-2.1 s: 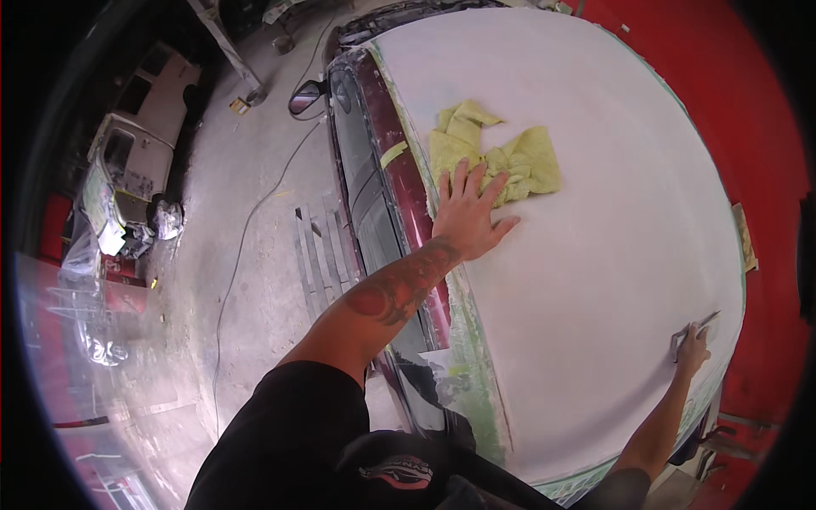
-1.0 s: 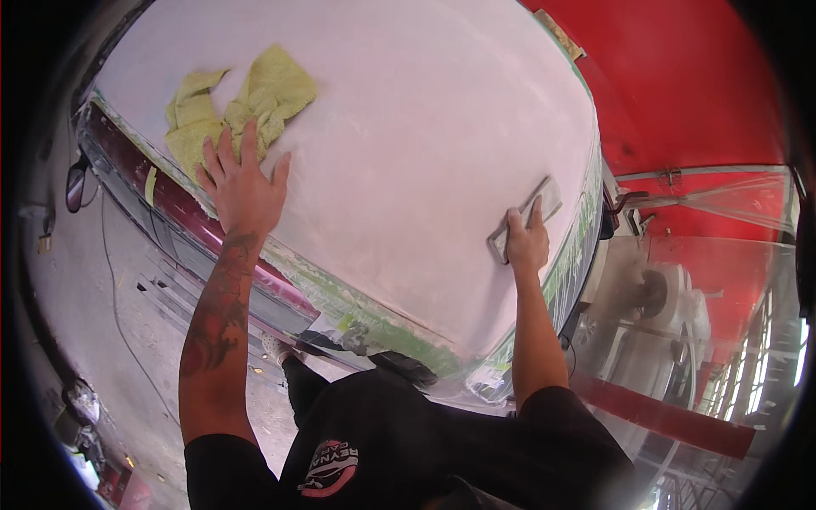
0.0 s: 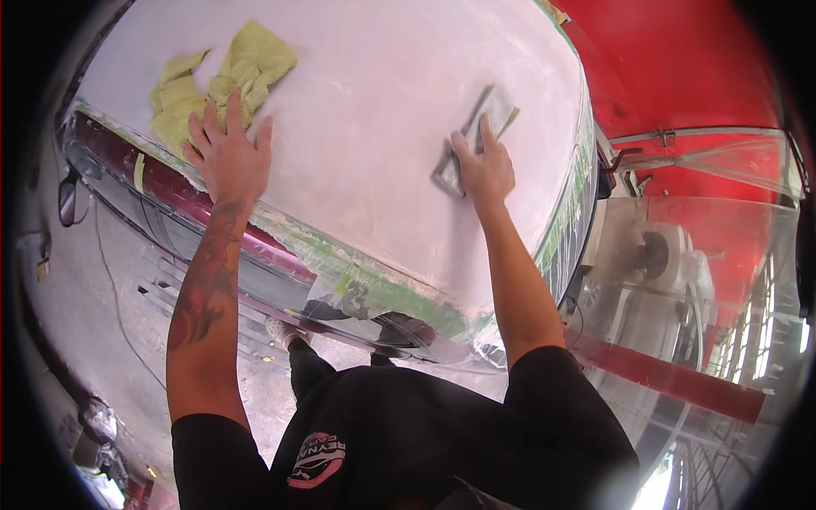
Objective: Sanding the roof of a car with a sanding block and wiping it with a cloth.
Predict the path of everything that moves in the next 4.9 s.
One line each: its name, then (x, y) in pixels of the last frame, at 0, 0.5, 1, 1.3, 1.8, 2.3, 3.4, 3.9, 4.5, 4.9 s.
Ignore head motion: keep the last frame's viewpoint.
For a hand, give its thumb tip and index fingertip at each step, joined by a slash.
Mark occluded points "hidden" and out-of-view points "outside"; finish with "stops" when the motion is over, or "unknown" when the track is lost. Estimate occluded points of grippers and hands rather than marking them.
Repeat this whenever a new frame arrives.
gray sanding block: (476, 140) (440, 85) (502, 243) (375, 59) (499, 228) (454, 164) (382, 105) (494, 208) (499, 220) (447, 190)
left hand: (266, 121)/(236, 90) (268, 121)/(240, 90) (247, 107)/(235, 84) (243, 103)/(236, 81) (246, 110)/(241, 86) (248, 106)/(246, 83) (234, 105)/(229, 77) (230, 108)/(226, 77) (231, 98)/(226, 75) (226, 97)/(220, 74)
right hand: (455, 139)/(488, 120) (416, 89)/(451, 70) (480, 247)/(511, 224) (350, 73)/(385, 44) (476, 227)/(507, 204) (438, 182)/(462, 146) (364, 136)/(392, 96) (469, 222)/(498, 194) (471, 241)/(497, 209) (429, 224)/(446, 185)

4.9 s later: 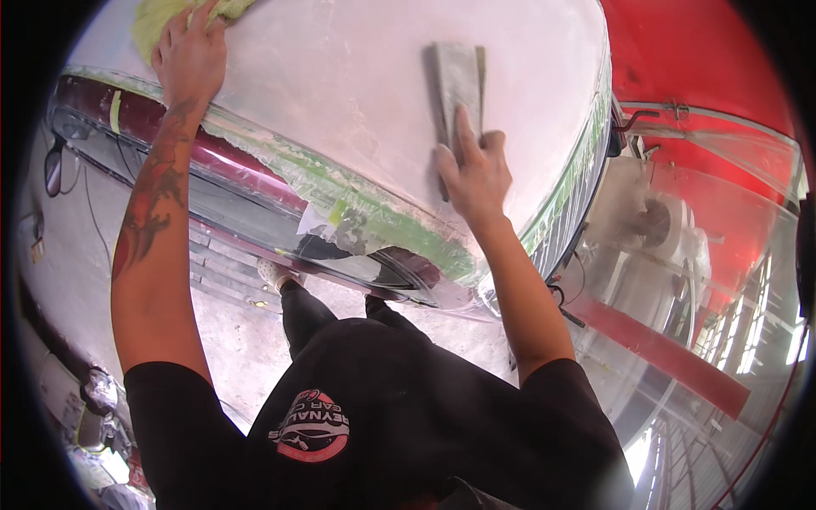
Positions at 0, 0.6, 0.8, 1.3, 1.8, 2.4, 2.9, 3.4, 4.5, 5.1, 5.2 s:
gray sanding block: (460, 117) (436, 102) (531, 168) (492, 133) (366, 59) (384, 27) (460, 74) (495, 126) (331, 85) (352, 0) outside
left hand: (215, 21)/outside (215, 22)/(212, 1) (218, 22)/(214, 0) (213, 24)/(208, 2) (215, 23)/(211, 1) (213, 22)/(209, 2) (219, 26)/(214, 4) (224, 29)/(220, 6) (203, 33)/(207, 9) (206, 26)/(207, 2) (210, 22)/outside
right hand: (439, 153)/(460, 112) (420, 141)/(440, 99) (499, 181)/(526, 157) (462, 158)/(490, 128) (362, 108)/(384, 65) (377, 69)/(400, 29) (433, 98)/(456, 61) (460, 135)/(486, 101) (370, 118)/(340, 73) (372, 47)/(352, 8) (369, 7)/outside

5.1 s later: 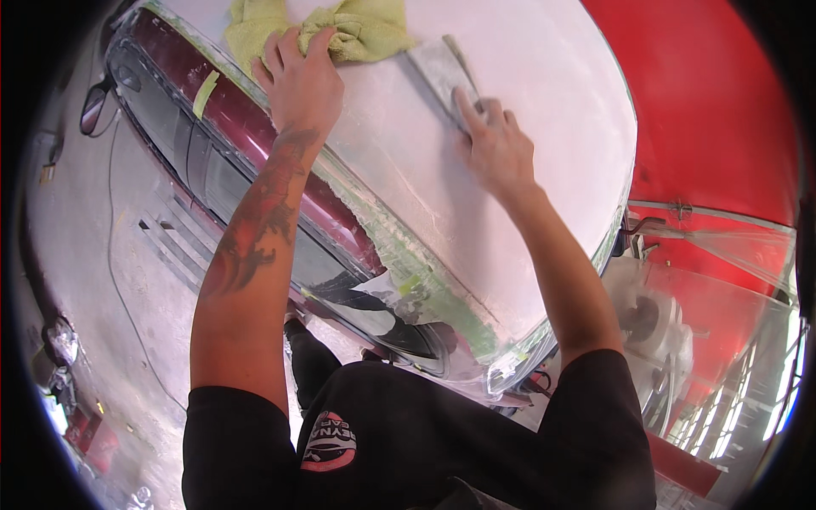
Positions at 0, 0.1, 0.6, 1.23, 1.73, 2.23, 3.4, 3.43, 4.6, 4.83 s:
gray sanding block: (455, 92) (462, 58) (463, 63) (465, 122) (475, 74) (446, 94) (443, 113) (431, 137) (444, 205) (522, 91)
right hand: (460, 141)/(454, 100) (464, 102)/(465, 66) (464, 102)/(466, 65) (469, 178)/(468, 134) (483, 98)/(485, 66) (461, 132)/(456, 100) (454, 136)/(461, 101) (443, 171)/(448, 135) (468, 225)/(468, 196) (518, 128)/(525, 103)

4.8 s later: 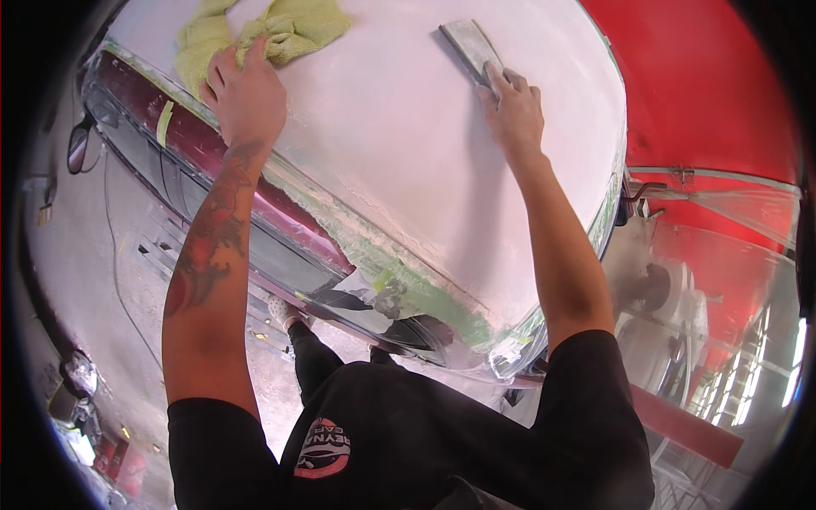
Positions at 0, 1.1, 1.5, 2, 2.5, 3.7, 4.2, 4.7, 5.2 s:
gray sanding block: (481, 64) (520, 54) (470, 83) (448, 153) (434, 180) (458, 128) (453, 163) (444, 165) (445, 119)
right hand: (482, 103)/(486, 76) (520, 84)/(523, 63) (482, 118)/(482, 89) (472, 180)/(468, 147) (454, 210)/(452, 178) (470, 157)/(469, 124) (462, 190)/(459, 157) (456, 184)/(456, 153) (458, 156)/(458, 126)

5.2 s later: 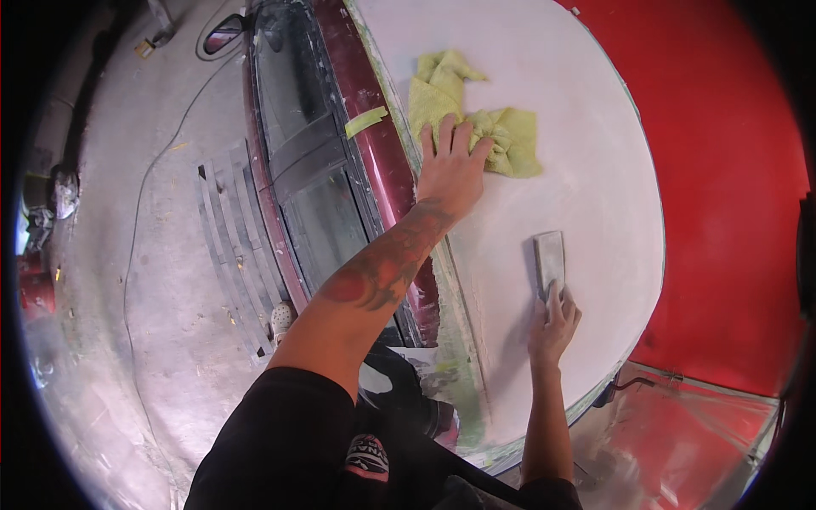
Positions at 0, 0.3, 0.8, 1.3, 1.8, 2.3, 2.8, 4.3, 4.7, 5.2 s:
gray sanding block: (551, 274) (599, 231) (582, 254) (543, 266) (533, 294) (538, 304) (570, 278) (614, 280) (548, 243) (555, 257)
left hand: (476, 164)/(489, 141) (483, 163)/(497, 140) (478, 164)/(493, 140) (474, 163)/(486, 141) (468, 161)/(480, 139) (469, 160)/(482, 138) (469, 155)/(481, 135) (471, 151)/(483, 130) (464, 138)/(479, 122) (464, 140)/(482, 123)
right hand: (544, 306)/(556, 284) (590, 260)/(599, 239) (576, 283)/(587, 261) (544, 297)/(554, 273) (530, 323)/(542, 299) (534, 333)/(548, 310) (562, 313)/(573, 292) (595, 297)/(609, 287) (541, 268)/(560, 253) (538, 279)/(560, 269)

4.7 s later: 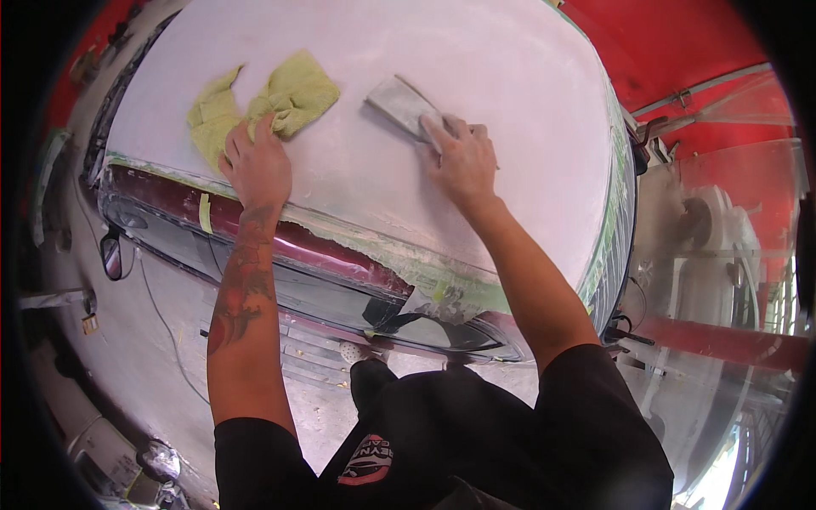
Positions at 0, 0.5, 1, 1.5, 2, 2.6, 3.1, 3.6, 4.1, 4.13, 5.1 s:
gray sanding block: (418, 119) (437, 121) (438, 130) (403, 145) (399, 157) (434, 122) (430, 144) (411, 143) (433, 144) (432, 151) (504, 117)
right hand: (436, 141)/(438, 114) (445, 152)/(452, 125) (444, 159)/(450, 130) (421, 166)/(424, 136) (410, 186)/(413, 152) (448, 155)/(454, 122) (444, 178)/(446, 143) (424, 177)/(424, 141) (447, 169)/(452, 136) (443, 184)/(447, 148) (508, 155)/(512, 129)

